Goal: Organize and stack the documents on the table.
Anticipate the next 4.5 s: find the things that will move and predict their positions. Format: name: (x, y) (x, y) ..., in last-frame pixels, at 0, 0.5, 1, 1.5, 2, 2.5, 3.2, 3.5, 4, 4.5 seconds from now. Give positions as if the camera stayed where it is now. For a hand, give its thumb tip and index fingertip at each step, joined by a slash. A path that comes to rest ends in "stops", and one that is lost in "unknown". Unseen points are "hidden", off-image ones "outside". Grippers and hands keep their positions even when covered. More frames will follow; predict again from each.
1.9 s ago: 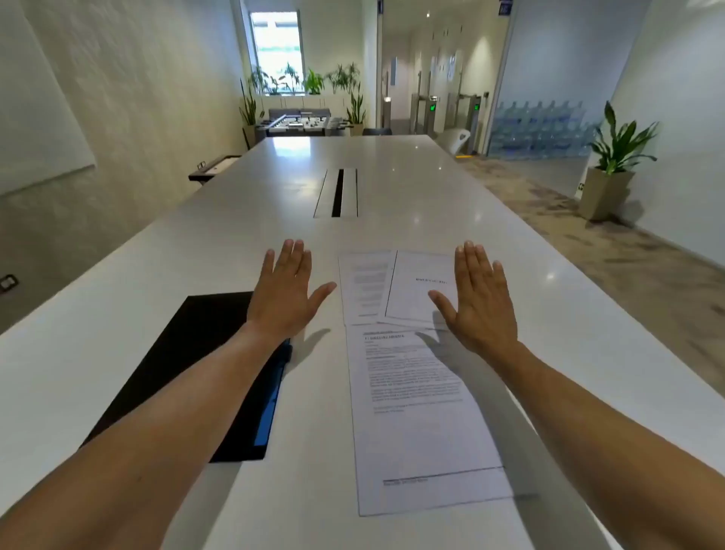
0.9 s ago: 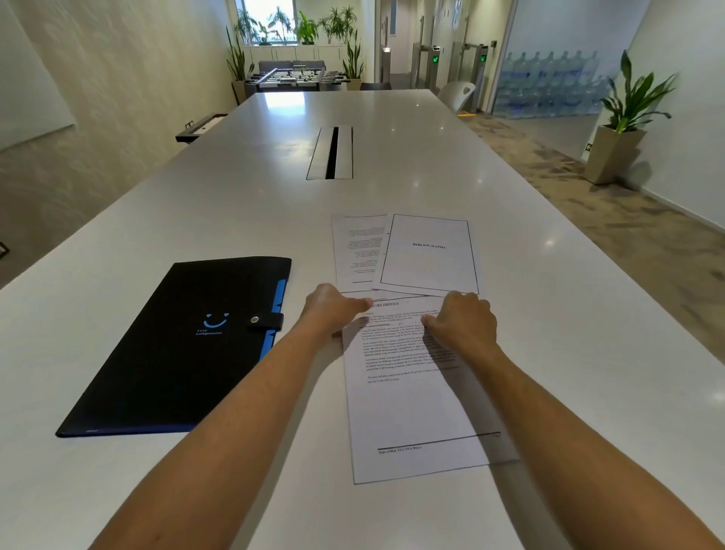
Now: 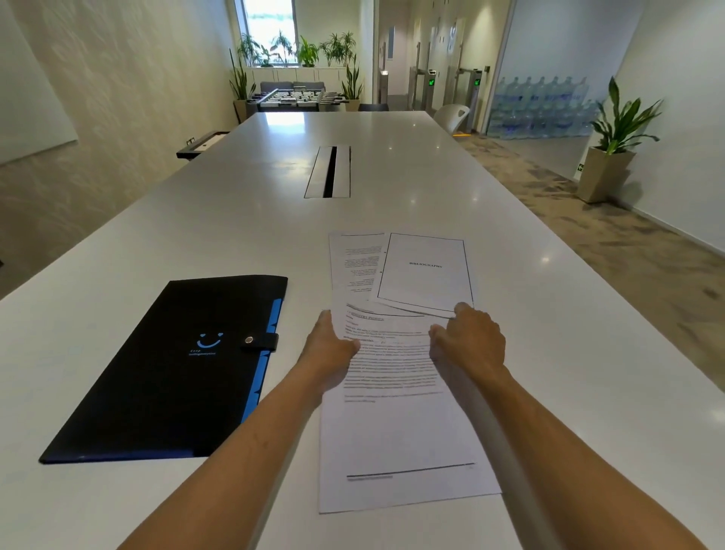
bibliography title sheet: (424, 272) (423, 272) (427, 267) (393, 263) (365, 350) (370, 351) (369, 350) (368, 348) (365, 342) (357, 274)
printed sheet with heading: (397, 399) (379, 391) (377, 390) (376, 391) (367, 473) (383, 473) (380, 471) (381, 470) (374, 471) (378, 403)
printed text sheet: (355, 268) (355, 268) (355, 268) (355, 268) (355, 268) (375, 257) (367, 250) (367, 250) (388, 235) (424, 241)
left hand: (364, 347)/(359, 321) (341, 347)/(338, 323) (341, 347)/(336, 324) (338, 344)/(334, 326) (337, 323)/(309, 322) (335, 336)/(313, 322) (334, 334)/(311, 318) (334, 333)/(313, 318) (332, 330)/(321, 309) (314, 273)/(306, 256)
right hand: (436, 324)/(458, 314) (437, 318)/(444, 308) (424, 304)/(426, 282) (445, 333)/(423, 296) (396, 426)/(394, 419) (421, 288)/(440, 293) (415, 292)/(416, 283) (419, 291)/(424, 288) (441, 282)/(444, 272) (433, 290)/(436, 279)

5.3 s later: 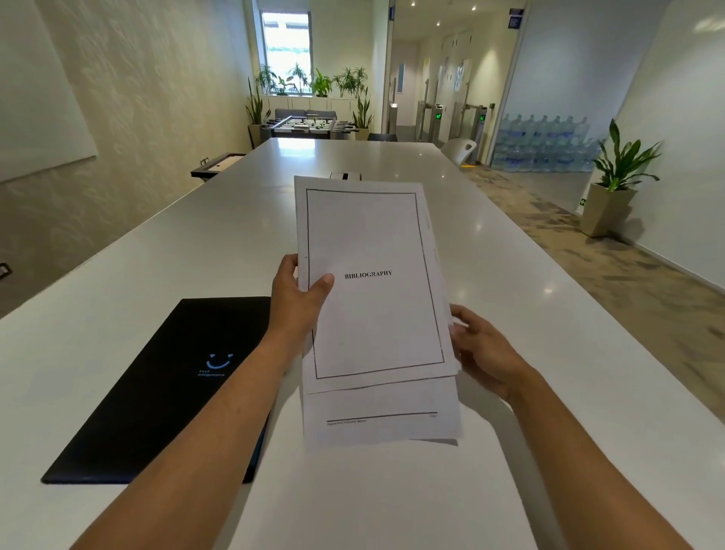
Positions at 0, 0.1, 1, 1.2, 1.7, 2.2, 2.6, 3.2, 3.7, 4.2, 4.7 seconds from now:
bibliography title sheet: (373, 281) (377, 273) (385, 285) (387, 284) (387, 282) (390, 246) (408, 271) (411, 268) (407, 296) (404, 297) (404, 280)
left hand: (331, 275)/(316, 261) (336, 267)/(310, 236) (336, 272)/(326, 256) (335, 280)/(331, 265) (340, 276)/(337, 263) (355, 265)/(325, 266) (353, 290)/(313, 282) (341, 260)/(330, 240) (340, 297)/(330, 283) (337, 301)/(328, 289) (356, 299)/(348, 305)
right hand: (444, 328)/(432, 309) (458, 288)/(441, 282) (428, 291)/(441, 257) (434, 297)/(438, 265) (431, 294)/(433, 269) (445, 295)/(453, 284) (470, 291)/(486, 268) (481, 269)/(495, 237) (467, 311)/(475, 286) (466, 310)/(470, 292) (446, 324)/(459, 307)

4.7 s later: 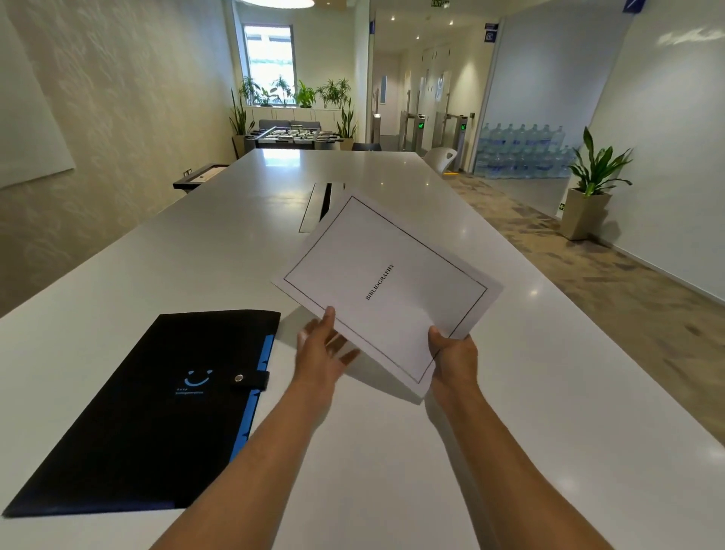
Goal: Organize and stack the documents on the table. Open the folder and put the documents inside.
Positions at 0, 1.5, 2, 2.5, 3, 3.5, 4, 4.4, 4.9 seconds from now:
black and blue folder: (164, 405) (164, 405) (164, 405) (164, 405) (164, 405) (162, 409) (161, 411) (160, 412) (169, 389)
bibliography title sheet: (385, 289) (385, 306) (388, 367) (382, 377) stops
left hand: (336, 310)/(329, 316) (336, 303)/(319, 287) (337, 350)/(323, 332) (340, 361)/(318, 343) (235, 370)/(237, 341) (222, 386)/(223, 359) (225, 386)/(221, 359) (247, 385)/(225, 361) (261, 365)/(259, 346)
right hand: (427, 332)/(440, 315) (436, 320)/(434, 307) (436, 363)/(438, 356) (433, 379)/(446, 363) (316, 345)/(321, 338) (231, 383)/(248, 382) (233, 387)/(241, 377) (257, 358)/(263, 356) (297, 338)/(296, 340)

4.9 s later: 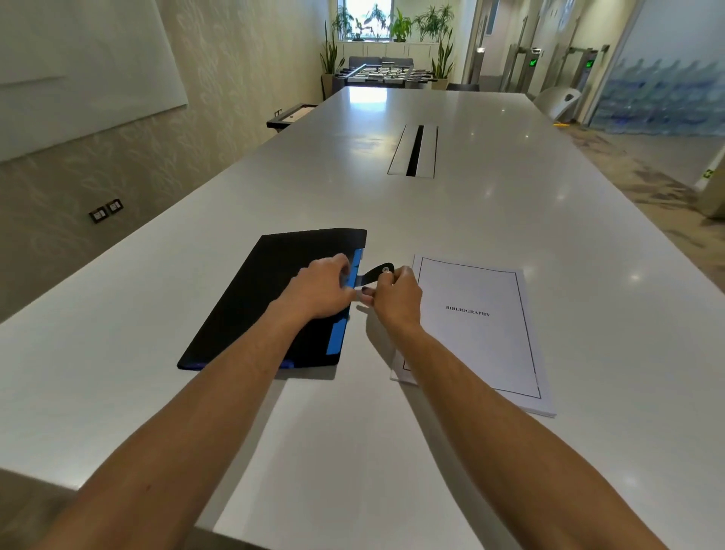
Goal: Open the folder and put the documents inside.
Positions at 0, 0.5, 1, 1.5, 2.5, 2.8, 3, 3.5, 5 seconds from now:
black and blue folder: (283, 293) (317, 288) (321, 285) (305, 295) (311, 297) (310, 298) (311, 298) (312, 299) (404, 297)
bibliography title sheet: (472, 323) (472, 323) (472, 323) (469, 326) (463, 325) (465, 325) (466, 323) (469, 318) (436, 355)
left hand: (354, 290)/(352, 273) (366, 272)/(315, 216) (328, 249)/(331, 212) (369, 284)/(357, 286) (410, 323)/(368, 298) (410, 322)/(368, 295) (410, 323)/(368, 297) (411, 319)/(369, 300) (449, 264)/(439, 267)
right hand: (388, 271)/(385, 273) (402, 256)/(395, 256) (410, 261)/(403, 263) (495, 297)/(521, 292) (504, 321)/(533, 305) (512, 318)/(538, 299) (497, 308)/(529, 302) (525, 312)/(519, 305) (417, 283)/(429, 280)

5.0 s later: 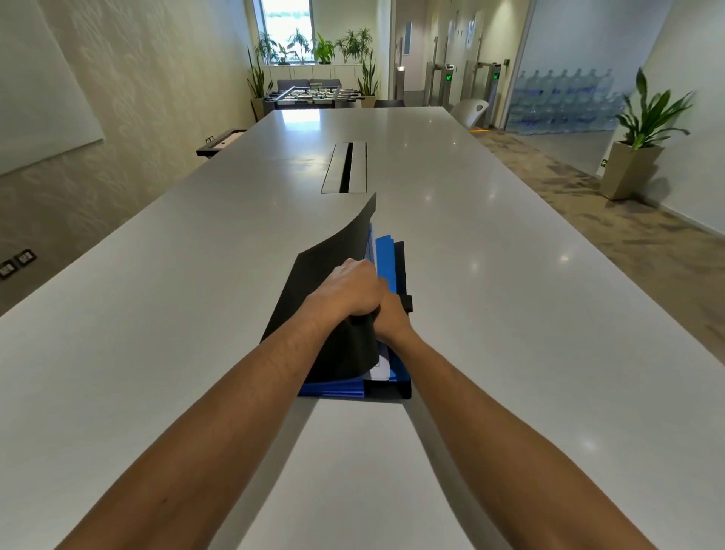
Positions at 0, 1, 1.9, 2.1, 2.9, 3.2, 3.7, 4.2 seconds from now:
black and blue folder: (338, 315) (344, 321) (346, 321) (348, 319) (340, 230) (338, 226) (339, 220) (338, 215)
left hand: (378, 276)/(370, 281) (397, 313)/(388, 320) (374, 309)/(370, 294) (323, 313)/(298, 299) (301, 234)/(300, 221) (306, 228)/(303, 222) (302, 223)/(303, 220) (305, 229)/(295, 229)
right hand: (352, 299)/(364, 294) (409, 310)/(403, 300) (410, 320)/(410, 303) (398, 326)/(419, 317) (379, 243)/(390, 234) (373, 233)/(384, 225) (367, 228)/(380, 226) (388, 224)/(396, 231)

